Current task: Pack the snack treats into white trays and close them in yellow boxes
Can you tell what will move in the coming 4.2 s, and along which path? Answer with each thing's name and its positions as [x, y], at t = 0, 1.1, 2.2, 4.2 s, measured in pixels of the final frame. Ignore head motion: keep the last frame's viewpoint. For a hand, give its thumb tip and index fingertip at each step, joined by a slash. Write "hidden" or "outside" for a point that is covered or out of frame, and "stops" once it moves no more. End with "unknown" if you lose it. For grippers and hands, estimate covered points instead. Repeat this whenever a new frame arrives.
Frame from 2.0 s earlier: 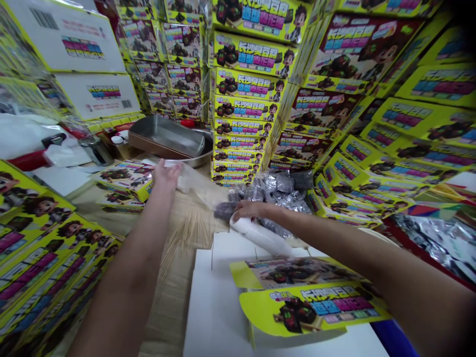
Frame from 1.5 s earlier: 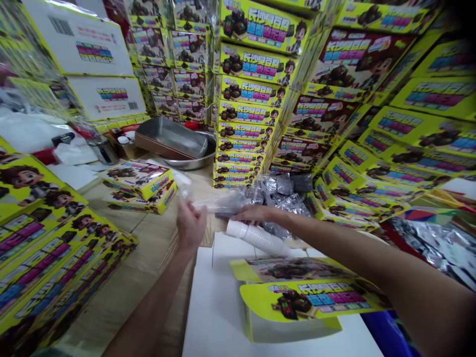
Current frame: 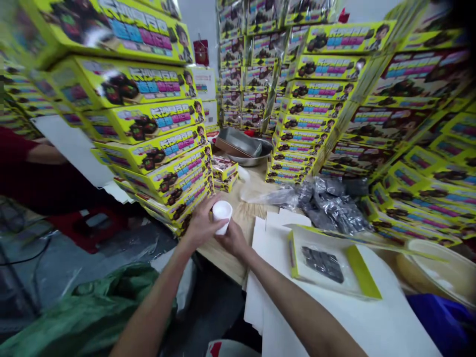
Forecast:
small white plastic cup: hidden [219, 227] hidden [299, 262]
dark snack packet: [322, 264] [322, 264] [329, 258] [315, 254]
right hand: [217, 236]/[221, 219] [227, 243]/[230, 215] [318, 274]/[314, 251] outside

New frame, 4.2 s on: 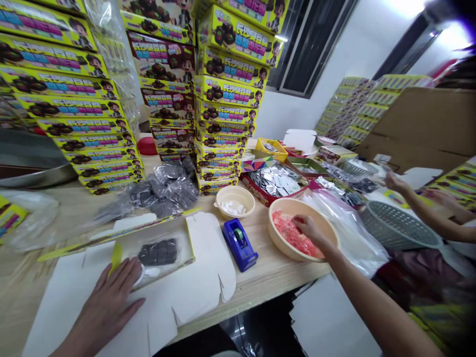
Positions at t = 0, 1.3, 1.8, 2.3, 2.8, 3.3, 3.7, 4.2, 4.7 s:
yellow snack box: [149, 250] [149, 250] [149, 250] [149, 250] [149, 250] [149, 250] [155, 256] [154, 261] [158, 277]
white sachet with green print: hidden hidden [254, 200] [262, 212] [221, 249] [168, 255] [168, 255] [168, 255] hidden
right hand: [292, 221]/[293, 225] [285, 184]/[283, 184] [271, 186]/[267, 185] [274, 179]/[274, 185] [244, 226]/[243, 236] [191, 225]/[194, 209] [185, 218]/[181, 216] [176, 249]/[175, 243] [175, 284]/[178, 245]

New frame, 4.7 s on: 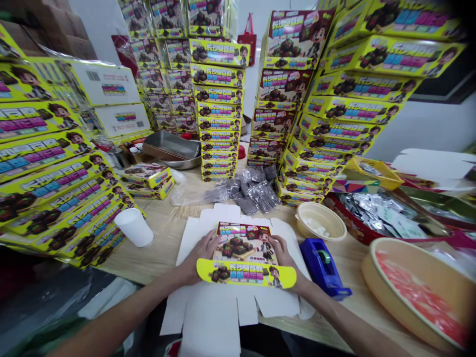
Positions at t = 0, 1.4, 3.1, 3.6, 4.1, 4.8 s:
yellow snack box: [244, 255] [238, 230] [265, 246] [263, 248] [263, 251] [263, 245]
left hand: [218, 263]/[222, 236] [215, 221]/[202, 202] [271, 256]/[281, 245] [276, 260]/[283, 249] [291, 266]/[287, 243] [276, 257]/[274, 229]
right hand: [263, 268]/[267, 236] [265, 233]/[262, 223] [346, 283]/[342, 286] [347, 305]/[342, 304] [292, 265]/[288, 273] [342, 283]/[340, 286]

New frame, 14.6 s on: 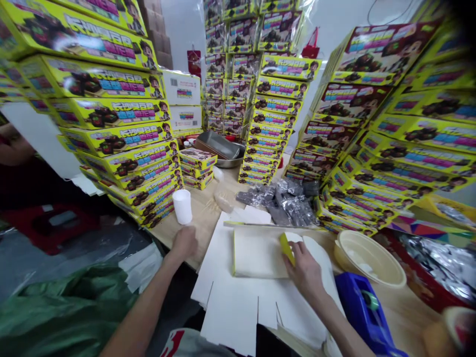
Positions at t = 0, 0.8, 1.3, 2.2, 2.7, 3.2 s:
stack of white plastic cups: [182, 206] [182, 206] [182, 206] [183, 206] [187, 206] [192, 205]
yellow snack box: [262, 251] [257, 242] [255, 241] [259, 240] stops
left hand: [192, 241]/[194, 242] [234, 258]/[234, 262] [231, 257]/[234, 261] [185, 197]/[182, 189] unknown
right hand: [283, 253]/[283, 246] [321, 233]/[321, 233] unknown

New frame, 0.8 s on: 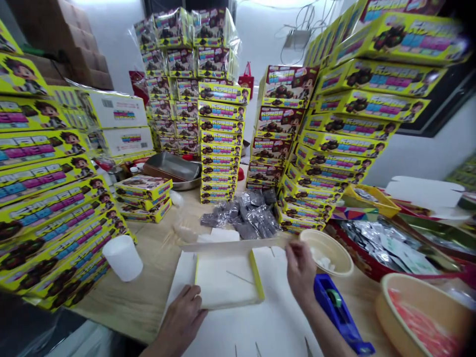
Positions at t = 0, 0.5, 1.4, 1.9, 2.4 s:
left hand: [202, 308]/[202, 314] [198, 308]/[201, 314] [123, 249]/[120, 238] unknown

